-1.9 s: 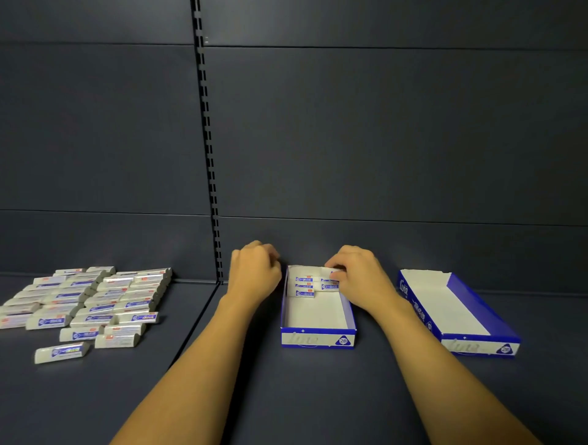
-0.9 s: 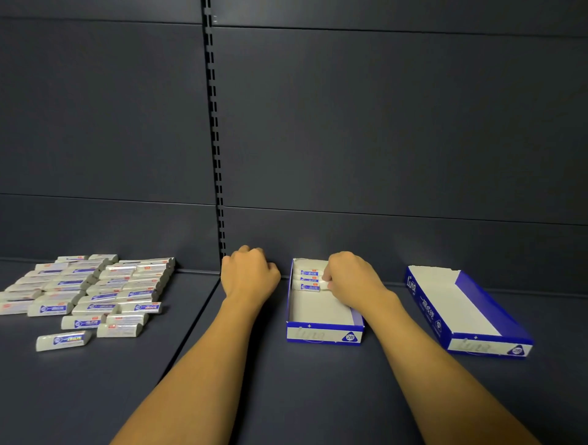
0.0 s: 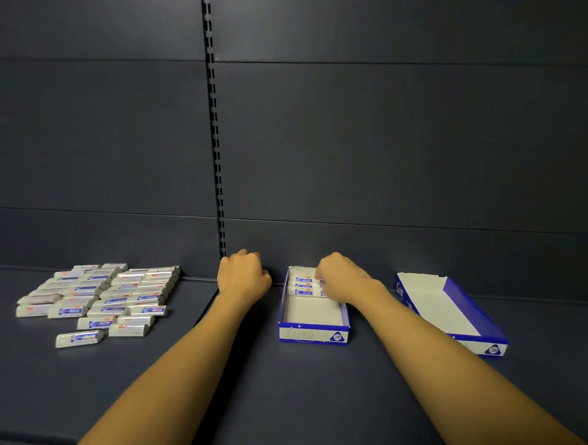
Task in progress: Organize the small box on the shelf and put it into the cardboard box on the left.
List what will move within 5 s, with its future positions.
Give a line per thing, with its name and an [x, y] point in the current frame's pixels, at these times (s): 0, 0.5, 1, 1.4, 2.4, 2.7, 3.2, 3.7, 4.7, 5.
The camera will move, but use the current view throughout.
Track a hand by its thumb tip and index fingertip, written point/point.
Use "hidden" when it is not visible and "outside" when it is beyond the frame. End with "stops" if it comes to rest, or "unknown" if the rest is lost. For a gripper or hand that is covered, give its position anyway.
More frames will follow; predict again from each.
small white box with blue label: [32, 311] [32, 311] [32, 311] [32, 311] [32, 311] [32, 311] [32, 311] [30, 320] outside [4, 302]
small white box with blue label: [67, 312] [67, 312] [67, 312] [67, 312] [67, 312] [67, 312] [67, 312] [67, 312] [56, 316] [55, 306]
left hand: [258, 269]/[254, 269] [187, 267]/[183, 264] outside/[0, 325] outside outside [18, 309]/[26, 305] [7, 313]/[15, 308] outside/[24, 310] outside outside
right hand: [326, 285]/[327, 288] [273, 277]/[264, 270] [190, 303]/[186, 297] [84, 331]/[85, 327] [74, 287]/[68, 285] [77, 285]/[73, 282] [81, 295]/[77, 294] [77, 304]/[69, 305] [47, 326]/[48, 313] [49, 313]/[45, 306]

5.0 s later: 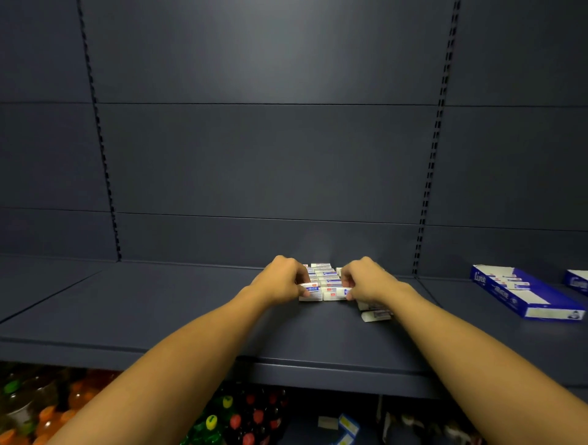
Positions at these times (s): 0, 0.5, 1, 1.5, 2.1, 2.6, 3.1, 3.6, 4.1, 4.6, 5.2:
small white box with blue label: [310, 288] [359, 298] [447, 299] [530, 314] [552, 310] [527, 282] [514, 274] [506, 277] [504, 285] [505, 289] [506, 291]
small white box with blue label: [344, 292] [403, 303] [517, 322] outside outside [581, 289] [540, 276] [526, 274] [528, 273] [524, 275] [531, 271]
left hand: [306, 293]/[304, 287] [360, 305]/[354, 294] [434, 302]/[444, 296] [522, 319]/[517, 309] [556, 312]/[537, 300] [522, 281]/[516, 275] [513, 273]/[508, 269] [505, 277]/[502, 273] [505, 280]/[500, 277] stops
right hand: [352, 296]/[349, 290] [416, 305]/[407, 302] [534, 324]/[523, 320] outside outside outside/[579, 286] [544, 278]/[535, 271] [525, 276]/[520, 271] [522, 274]/[520, 269] [520, 277]/[516, 272] [525, 273]/[521, 265]

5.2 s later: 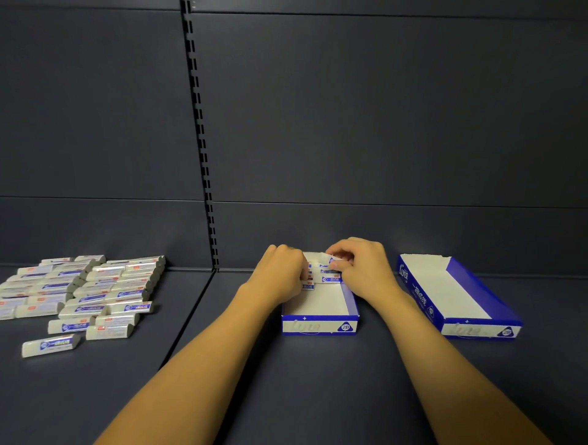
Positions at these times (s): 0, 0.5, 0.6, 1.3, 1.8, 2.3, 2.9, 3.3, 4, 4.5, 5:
small white box with blue label: [330, 261] [323, 275] [321, 276] [320, 284] [330, 290] [330, 290] [330, 290] [330, 290] hidden hidden hidden
small white box with blue label: [7, 313] [7, 313] [7, 313] [7, 313] [7, 313] [7, 313] [7, 313] [7, 313] [7, 313] [7, 313] outside
left hand: [304, 276]/[305, 271] [268, 254]/[273, 246] [266, 255]/[269, 248] [260, 260]/[263, 254] [259, 272]/[262, 267] [190, 273]/[194, 271] outside/[15, 320] outside outside outside outside
right hand: [329, 263]/[330, 253] [324, 273]/[322, 264] [323, 272]/[321, 262] [320, 276]/[323, 269] [326, 278]/[327, 276] [305, 272]/[300, 263] [177, 308]/[173, 302] [82, 321]/[82, 310] [42, 300]/[40, 297] [57, 282]/[56, 280] [43, 292]/[42, 290]

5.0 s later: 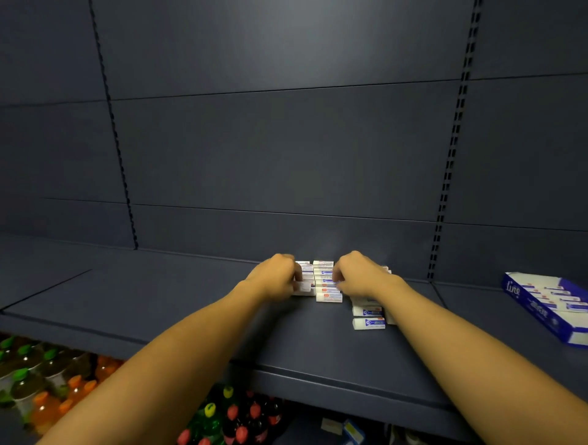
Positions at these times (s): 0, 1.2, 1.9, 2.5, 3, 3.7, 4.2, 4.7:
small white box with blue label: [302, 288] [306, 277] [386, 296] [486, 327] [584, 361] outside [573, 288] [552, 288]
small white box with blue label: [329, 297] [341, 283] [457, 321] outside outside outside outside [577, 290]
left hand: [293, 283]/[299, 278] [301, 284]/[306, 267] [386, 306]/[380, 295] [471, 329]/[478, 325] [556, 352]/[561, 353] outside [565, 289]/[559, 281] [539, 289]/[539, 283]
right hand: [344, 284]/[337, 282] [345, 294]/[338, 276] [464, 334]/[460, 324] outside outside outside outside [583, 292]/[574, 284]

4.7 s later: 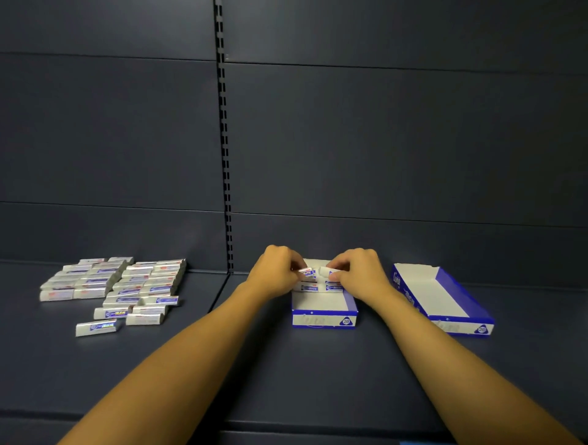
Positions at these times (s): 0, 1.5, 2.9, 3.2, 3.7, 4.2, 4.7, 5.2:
small white box with blue label: [307, 273] [314, 292] [308, 293] [308, 293] [308, 293] [308, 293] [308, 293] hidden
small white box with blue label: [328, 273] [332, 281] [325, 292] [331, 297] [331, 297] [331, 297] [331, 297] hidden
left hand: [298, 274]/[303, 269] [308, 286]/[311, 281] [258, 282]/[265, 267] [261, 284]/[264, 272] [208, 285]/[210, 282] [81, 319]/[83, 321] outside outside
right hand: [329, 275]/[328, 267] [330, 282]/[330, 275] [328, 285]/[328, 277] [332, 284]/[334, 283] [301, 283]/[293, 278] [227, 303]/[207, 294] [118, 320]/[112, 310] [92, 307]/[93, 298]

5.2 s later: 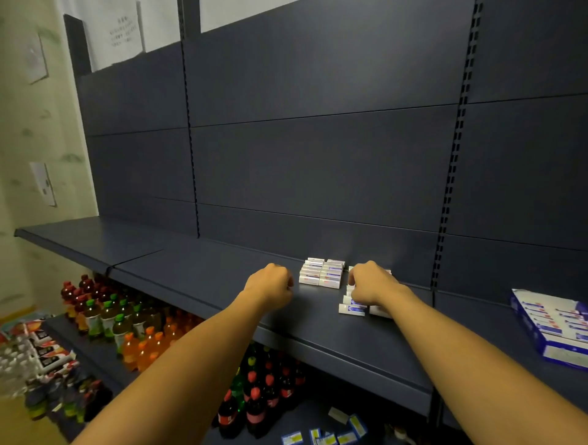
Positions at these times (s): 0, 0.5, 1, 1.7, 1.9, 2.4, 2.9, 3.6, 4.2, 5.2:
small white box with blue label: [310, 276] [310, 276] [310, 276] [308, 274] [306, 272] [319, 262] [349, 279] [430, 311] [524, 355] [579, 306]
small white box with blue label: [331, 279] [331, 279] [331, 279] [329, 279] [332, 275] [352, 275] [390, 295] [507, 349] outside outside
left hand: [286, 286]/[289, 283] [297, 273]/[299, 271] [312, 273]/[310, 270] [308, 279]/[309, 273] [306, 278]/[309, 272] [324, 277]/[326, 266] [354, 290]/[356, 282] [430, 317]/[433, 311] [508, 349]/[513, 341] [565, 308]/[563, 301]
right hand: [360, 293]/[353, 286] [343, 272]/[339, 269] [336, 278]/[333, 275] [334, 281]/[329, 274] [333, 278]/[328, 270] [347, 279]/[347, 272] [381, 299]/[384, 293] [515, 352]/[509, 349] outside outside

